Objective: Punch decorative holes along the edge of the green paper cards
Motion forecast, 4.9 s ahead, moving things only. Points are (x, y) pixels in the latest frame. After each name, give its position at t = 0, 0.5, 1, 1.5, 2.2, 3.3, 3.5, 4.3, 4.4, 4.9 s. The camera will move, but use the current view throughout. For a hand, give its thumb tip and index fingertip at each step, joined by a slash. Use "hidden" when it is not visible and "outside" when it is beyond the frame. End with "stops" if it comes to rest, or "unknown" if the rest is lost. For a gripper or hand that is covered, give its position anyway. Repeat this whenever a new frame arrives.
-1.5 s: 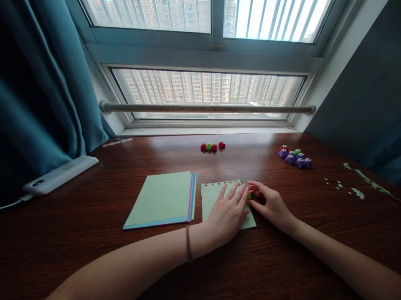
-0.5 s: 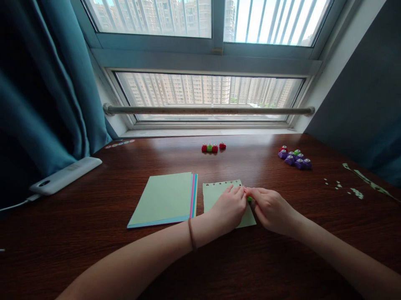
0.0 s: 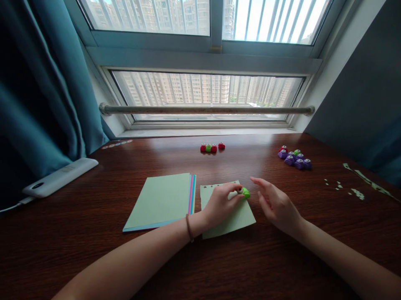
light green paper card with punched holes: (226, 208) (216, 199) (216, 200) (220, 205) (212, 196) (224, 199) stops
small green craft punch: (246, 193) (231, 179) (232, 180) (237, 183) (267, 172) (295, 166) stops
left hand: (244, 194)/(244, 190) (230, 180)/(228, 178) (233, 180)/(230, 179) (236, 182)/(233, 180) (247, 208)/(252, 200) (257, 235)/(249, 233) (258, 236)/(250, 230) (257, 235)/(247, 230) stops
right hand: (261, 196)/(253, 181) (253, 202)/(244, 194) (308, 181)/(302, 182) (313, 167)/(315, 169) (269, 175)/(268, 169) (294, 167)/(304, 165) (289, 164)/(297, 161) (251, 210)/(241, 208) stops

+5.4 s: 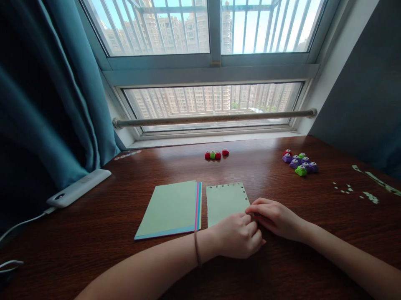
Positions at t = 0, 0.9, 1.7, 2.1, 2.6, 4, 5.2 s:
left hand: (264, 244)/(253, 238) (264, 244)/(252, 239) (263, 242)/(252, 239) (263, 241)/(252, 238) (263, 242)/(251, 238) (256, 234)/(252, 236) (257, 235)/(254, 236)

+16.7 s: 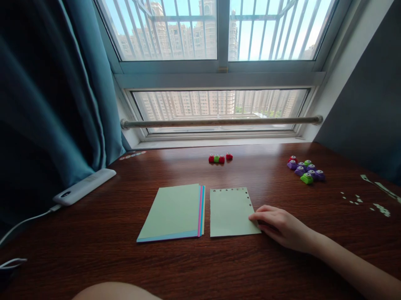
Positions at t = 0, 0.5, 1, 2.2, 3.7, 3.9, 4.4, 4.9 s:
small red craft punch: (229, 157) (229, 157) (229, 157) (229, 157) (230, 159) (238, 164) (258, 196) (258, 199)
right hand: (263, 226)/(251, 222) (263, 226)/(250, 221) (264, 226)/(251, 220) (264, 226)/(250, 220) (230, 160)/(227, 150) (237, 166)/(239, 154) (259, 201)/(260, 185) (254, 203)/(255, 188)

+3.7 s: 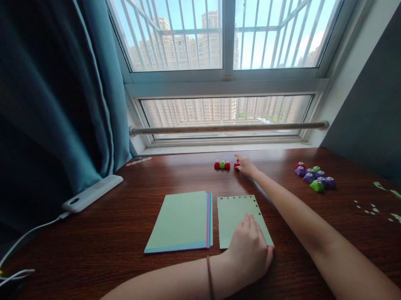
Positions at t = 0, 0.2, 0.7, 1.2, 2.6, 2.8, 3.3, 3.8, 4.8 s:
small red craft punch: (237, 166) (247, 171) (271, 205) (271, 209) (263, 213) (263, 213) (265, 214) (266, 216) (266, 212)
left hand: (274, 247)/(259, 223) (268, 236)/(256, 223) (262, 230)/(250, 207) (264, 229)/(250, 207) (262, 228)/(254, 209) (262, 229)/(255, 209) (265, 229)/(260, 205) (264, 225)/(265, 210) (264, 212)/(263, 212)
right hand: (237, 167)/(234, 156) (245, 173)/(247, 161) (271, 210)/(270, 193) (266, 212)/(266, 196) (268, 219)/(262, 204) (267, 219)/(261, 204) (268, 220)/(263, 201) (274, 223)/(262, 208) (278, 213)/(273, 199)

